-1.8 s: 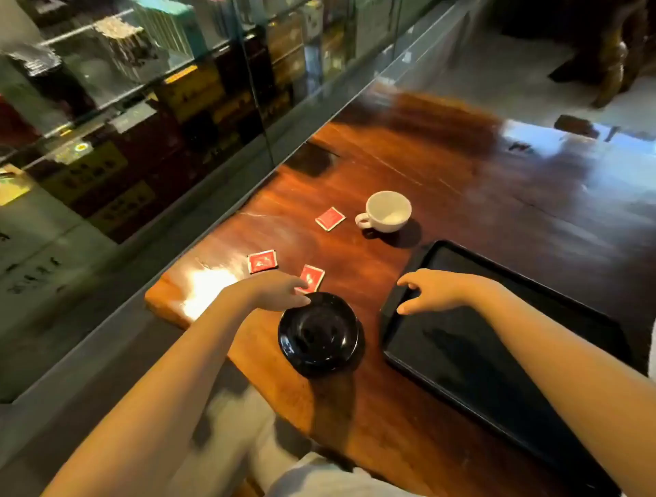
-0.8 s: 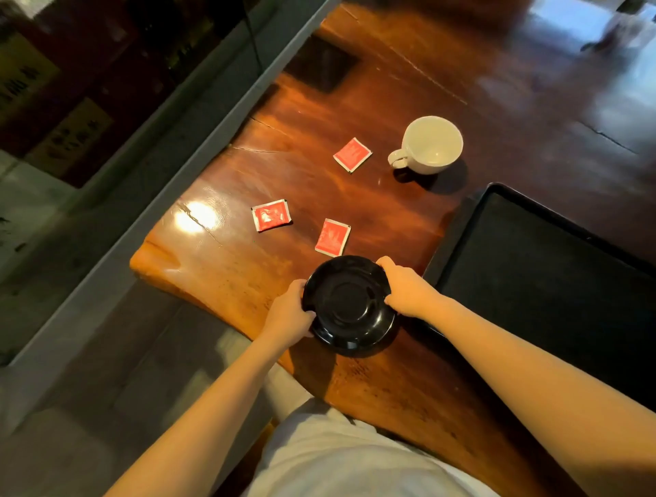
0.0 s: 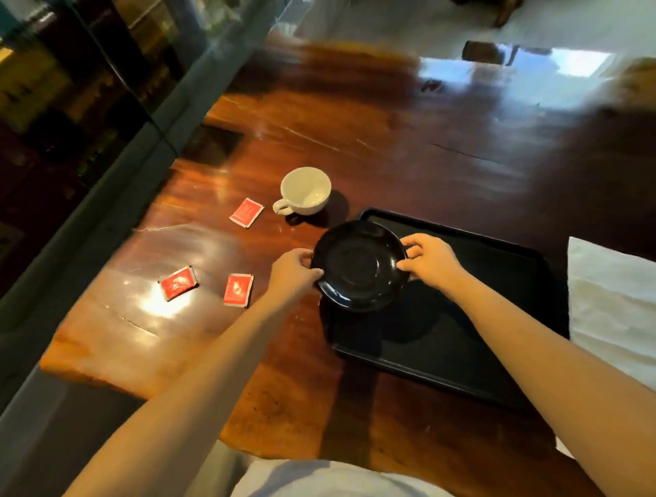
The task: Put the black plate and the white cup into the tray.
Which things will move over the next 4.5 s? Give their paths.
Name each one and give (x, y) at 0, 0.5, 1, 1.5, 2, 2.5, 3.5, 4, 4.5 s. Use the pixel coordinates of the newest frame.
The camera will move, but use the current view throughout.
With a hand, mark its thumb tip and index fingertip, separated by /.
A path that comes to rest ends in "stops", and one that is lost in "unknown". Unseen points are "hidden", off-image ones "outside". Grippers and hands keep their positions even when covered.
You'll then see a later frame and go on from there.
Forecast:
black plate: (360, 264) (394, 258) (389, 260) stops
white cup: (305, 192) (305, 192) (305, 192) (305, 192) (305, 192) (305, 192) (294, 192) (309, 189) (397, 193)
left hand: (321, 274)/(315, 258) (357, 264)/(354, 249) (356, 267)/(349, 250) (355, 269)/(351, 253) (350, 259)/(354, 260) (300, 249)/(301, 254) (275, 219)/(275, 208) (277, 204)/(285, 199) (352, 205)/(364, 197)
right hand: (399, 268)/(397, 245) (429, 261)/(431, 244) (423, 261)/(424, 244) (422, 262)/(422, 245) (423, 260)/(428, 242) (382, 235)/(386, 215) (300, 220)/(312, 187) (316, 212)/(335, 188) (392, 227)/(416, 179)

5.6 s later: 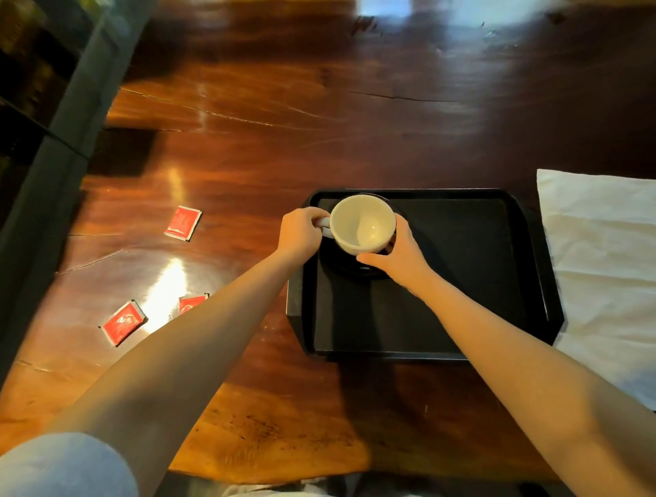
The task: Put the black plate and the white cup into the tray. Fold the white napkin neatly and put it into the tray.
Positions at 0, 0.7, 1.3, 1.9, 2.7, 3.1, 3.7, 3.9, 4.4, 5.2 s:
white napkin: (610, 282) (610, 282) (610, 282) (610, 282) (594, 261) (584, 287) (589, 272) (593, 271) (614, 253) (584, 232)
left hand: (312, 227)/(329, 218) (316, 225)/(334, 213) (370, 186)/(382, 169) (578, 256)/(589, 241) (635, 287)/(624, 262) outside outside (617, 408)/(630, 380) outside (583, 150)/(583, 152)
right hand: (358, 256)/(382, 211) (364, 259)/(388, 213) (444, 236)/(455, 199) (648, 309)/outside outside outside outside outside outside outside

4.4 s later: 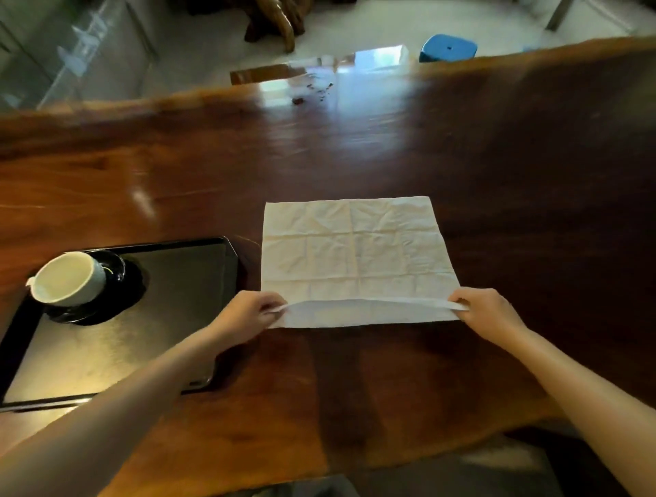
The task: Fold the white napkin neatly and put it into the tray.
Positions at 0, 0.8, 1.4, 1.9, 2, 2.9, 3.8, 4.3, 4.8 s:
white napkin: (357, 266) (356, 248) (358, 256) (354, 256) (353, 254) (354, 240) (356, 230) (350, 237) (348, 237)
left hand: (281, 310)/(286, 312) (271, 192)/(275, 193) (312, 227)/(306, 208) (390, 237)/(384, 217) (374, 239)/(366, 219) (289, 272)/(306, 248) (263, 208)/(266, 216) (268, 210)/(264, 215) (319, 217)/(314, 200)
right hand: (454, 307)/(450, 309) (425, 184)/(424, 185) (338, 218)/(341, 200) (393, 216)/(400, 199) (393, 214)/(398, 197) (355, 273)/(353, 244) (438, 196)/(439, 205) (422, 199)/(429, 202) (324, 217)/(325, 200)

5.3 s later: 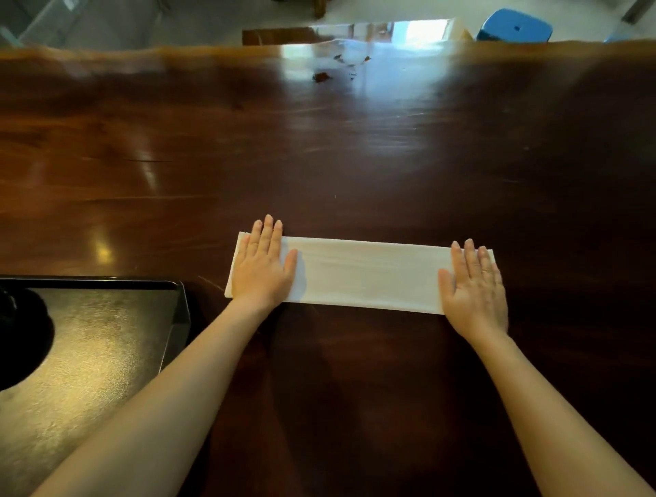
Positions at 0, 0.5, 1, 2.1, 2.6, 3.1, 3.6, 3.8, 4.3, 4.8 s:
white napkin: (367, 274) (362, 273) (370, 275) (332, 269) (331, 271) (330, 269) (352, 279) (364, 283) (372, 280) (370, 284)
left hand: (292, 247)/(272, 220) (362, 263)/(348, 231) (296, 256)/(275, 225) (297, 256)/(276, 224) (297, 256)/(276, 225) (251, 251)/(225, 217) (281, 237)/(276, 237) (327, 265)/(325, 252) (373, 262)/(355, 253) (358, 285)/(361, 254)
right hand: (444, 270)/(459, 244) (446, 271)/(460, 244) (467, 277)/(501, 259) (378, 289)/(379, 257) (376, 275)/(378, 239) (367, 279)/(378, 240) (371, 290)/(388, 252) (380, 287)/(388, 254) (371, 297)/(393, 253) (383, 288)/(390, 254)

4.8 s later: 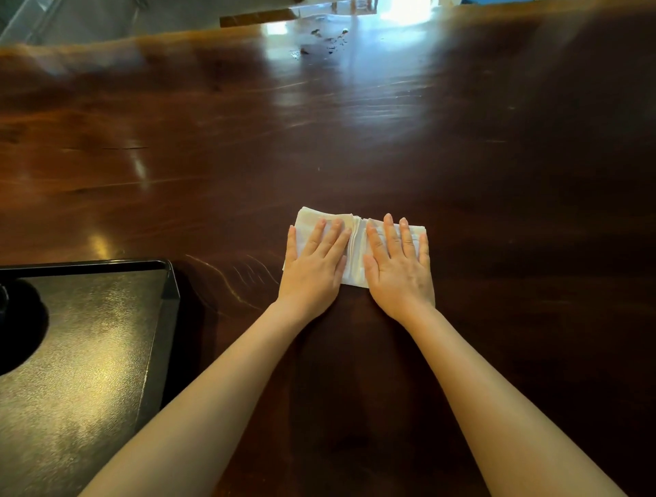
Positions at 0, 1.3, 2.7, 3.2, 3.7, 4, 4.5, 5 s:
white napkin: (357, 251) (356, 254) (333, 310) (334, 306) (332, 285) (332, 276) (333, 266) (335, 267)
left hand: (344, 252)/(346, 222) (344, 250)/(344, 221) (344, 352)/(340, 297) (314, 371)/(335, 328) (311, 338)/(325, 299) (308, 273)/(312, 271) (308, 243)/(301, 256) (308, 247)/(296, 226)
right hand: (369, 254)/(375, 220) (369, 256)/(375, 223) (341, 365)/(345, 287) (358, 393)/(346, 292) (361, 305)/(348, 289) (358, 277)/(361, 291) (364, 261)/(366, 271) (359, 261)/(374, 229)

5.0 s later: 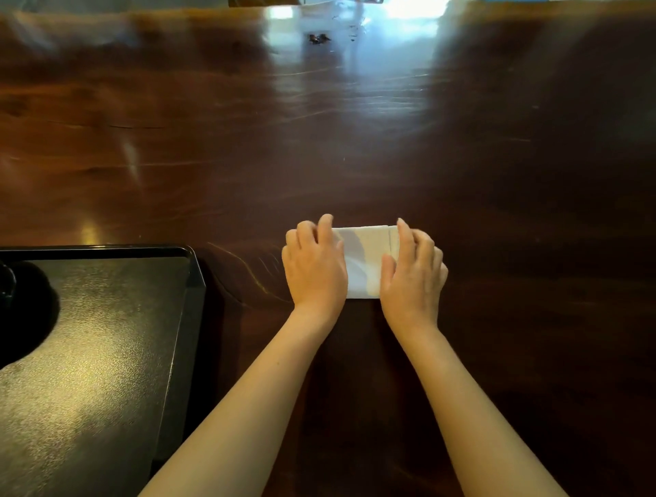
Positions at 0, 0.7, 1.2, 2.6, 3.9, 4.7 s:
white napkin: (364, 261) (366, 264) (370, 266) (371, 310) (285, 321) (39, 318)
left hand: (336, 239)/(324, 216) (353, 243)/(349, 212) (368, 257)/(360, 215) (357, 306)/(356, 285) (269, 315)/(252, 314) outside
right hand: (389, 255)/(406, 223) (386, 267)/(391, 229) (386, 269)/(394, 232) (409, 277)/(394, 283) (320, 289)/(315, 316) (84, 295)/(68, 299)

